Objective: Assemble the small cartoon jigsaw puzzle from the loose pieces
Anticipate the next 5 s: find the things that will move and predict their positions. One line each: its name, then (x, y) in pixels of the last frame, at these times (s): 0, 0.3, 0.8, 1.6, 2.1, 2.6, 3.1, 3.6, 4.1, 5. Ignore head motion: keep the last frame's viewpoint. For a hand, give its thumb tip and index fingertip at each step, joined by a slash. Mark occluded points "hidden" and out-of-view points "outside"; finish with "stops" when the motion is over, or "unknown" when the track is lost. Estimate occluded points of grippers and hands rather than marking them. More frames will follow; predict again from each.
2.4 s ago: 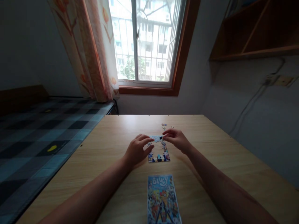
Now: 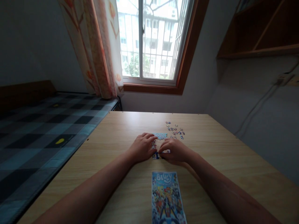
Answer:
left hand: (155, 150)/(158, 139) (155, 149)/(158, 140) (157, 152)/(158, 140) (157, 153)/(158, 140) (155, 145)/(153, 135) (156, 148)/(153, 136) (156, 146)/(153, 136) (155, 145)/(152, 136) (154, 145)/(152, 136) (152, 142)/(151, 135)
right hand: (160, 155)/(158, 157) (161, 153)/(159, 155) (169, 136)/(172, 143) (165, 144)/(165, 152) (191, 126)/(187, 132) (189, 128)/(185, 133) (184, 131)/(182, 135) (183, 128)/(182, 133) (181, 135)/(180, 134) (183, 137)/(182, 138)

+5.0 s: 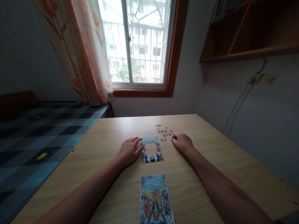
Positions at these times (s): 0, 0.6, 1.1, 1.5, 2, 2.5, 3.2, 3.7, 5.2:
small blue patterned jigsaw piece: (171, 139) (171, 142) (156, 142) (153, 148) (153, 151) (153, 151) (151, 154) stops
left hand: (142, 147)/(141, 140) (141, 147)/(142, 140) (147, 148)/(149, 144) (150, 151)/(151, 149) (151, 151)/(152, 151) (151, 152)/(152, 154) (150, 154)/(150, 156) (148, 153)/(149, 156) (150, 155)/(152, 158)
right hand: (173, 139)/(172, 140) (173, 144)/(172, 143) (158, 143)/(156, 143) (153, 148)/(154, 144) (153, 150)/(153, 147) (154, 152)/(153, 149) (158, 153)/(157, 154) (158, 155)/(157, 157) (157, 156)/(153, 157)

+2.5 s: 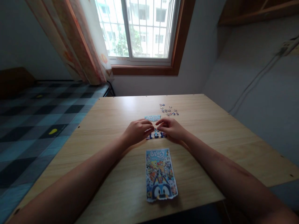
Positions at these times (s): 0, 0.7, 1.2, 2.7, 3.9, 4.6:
left hand: (154, 130)/(154, 131) (152, 131)/(152, 133) (150, 131)/(151, 133) (153, 133)/(154, 135) (141, 120)/(140, 122) (138, 119)/(138, 121)
right hand: (157, 130)/(155, 126) (161, 131)/(159, 132) (161, 133)/(159, 134) (159, 133)/(155, 134) (174, 114)/(173, 114) (182, 115)/(180, 108)

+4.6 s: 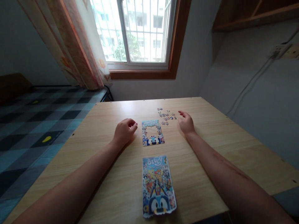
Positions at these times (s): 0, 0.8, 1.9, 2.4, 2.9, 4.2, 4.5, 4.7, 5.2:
small navy and white jigsaw piece: (172, 118) (172, 117) (172, 124) (172, 128) (168, 133) (154, 135) (153, 135) (153, 135) (150, 135)
left hand: (136, 124)/(136, 127) (136, 123)/(135, 126) (136, 124)/(136, 126) (136, 124)/(136, 127) (136, 124)/(136, 127) (154, 137)/(154, 135) (154, 138)/(154, 133) (153, 137)/(153, 134) (147, 137)/(146, 135)
right hand: (180, 119)/(178, 111) (173, 122)/(172, 116) (173, 125)/(173, 125) (175, 129)/(174, 128) (170, 134)/(170, 134) (156, 135)/(152, 123) (154, 134)/(150, 125) (154, 133)/(151, 124) (155, 138)/(152, 141)

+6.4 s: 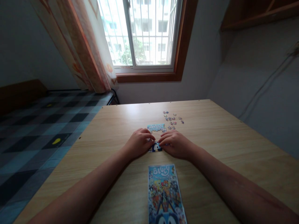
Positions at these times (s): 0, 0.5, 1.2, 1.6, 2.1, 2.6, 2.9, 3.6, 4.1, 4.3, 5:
left hand: (154, 142)/(155, 142) (154, 142)/(156, 143) (151, 134)/(152, 131) (153, 139)/(150, 127) (154, 139)/(148, 126) (147, 130)/(144, 124) (144, 129)/(142, 126) (142, 130)/(141, 126) (141, 128)/(140, 123) (141, 128)/(140, 123) (142, 131)/(141, 124)
right hand: (162, 146)/(159, 150) (162, 146)/(158, 150) (162, 147)/(158, 150) (165, 139)/(162, 140) (193, 120)/(190, 116) (189, 125)/(187, 117) (188, 125)/(186, 117) (186, 117)/(185, 114) (178, 113)/(178, 111) (174, 112)/(174, 110) (174, 109)/(174, 109)

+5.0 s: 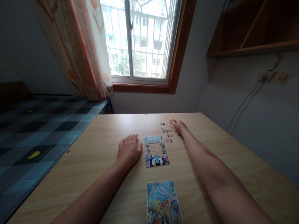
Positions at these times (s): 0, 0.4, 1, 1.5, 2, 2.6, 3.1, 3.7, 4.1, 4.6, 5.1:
small multicolored jigsaw piece: (164, 124) (164, 124) (174, 121) (179, 125) (184, 127) (173, 133) (162, 146) (161, 145) (156, 147) (158, 148) (159, 153)
left hand: (140, 143)/(138, 136) (140, 143)/(139, 136) (140, 144)/(138, 136) (140, 143)/(138, 137) (140, 143)/(139, 137) (144, 144)/(144, 136) (152, 154)/(153, 143) (154, 153)/(155, 145) (158, 154)/(156, 150) (157, 153)/(157, 150) (158, 155)/(158, 152)
right hand: (170, 120)/(170, 121) (163, 123)/(166, 118) (175, 122)/(173, 120) (180, 126)/(179, 125) (184, 126)/(185, 126) (174, 134)/(171, 133) (163, 149)/(161, 147) (162, 145)/(158, 143) (157, 148)/(155, 144) (159, 149)/(158, 145) (162, 155)/(160, 157)

